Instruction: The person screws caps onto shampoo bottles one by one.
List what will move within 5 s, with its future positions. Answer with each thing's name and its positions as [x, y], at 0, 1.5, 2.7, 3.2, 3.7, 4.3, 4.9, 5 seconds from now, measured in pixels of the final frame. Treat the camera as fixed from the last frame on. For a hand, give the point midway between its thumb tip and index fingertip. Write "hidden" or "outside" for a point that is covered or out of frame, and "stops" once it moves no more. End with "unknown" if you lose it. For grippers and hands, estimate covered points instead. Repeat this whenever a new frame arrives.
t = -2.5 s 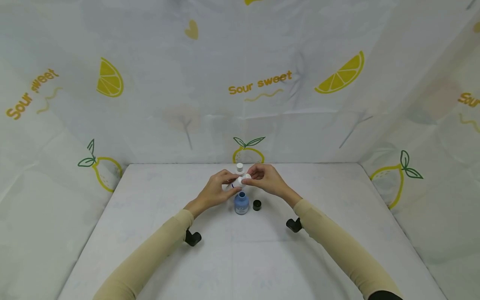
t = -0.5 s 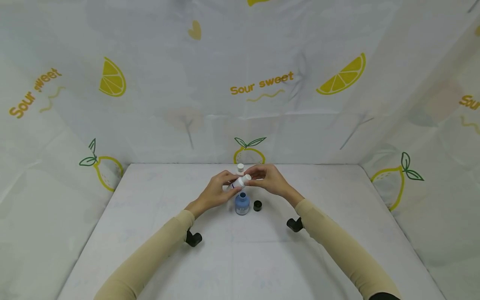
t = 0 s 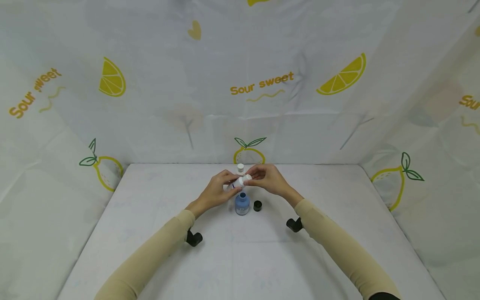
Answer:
left hand: [247, 185] [247, 184] [239, 188] [242, 202] [247, 204] stops
right hand: [251, 181] [260, 179] [264, 184] [263, 188] [265, 198] [264, 205] [263, 202] [262, 199]

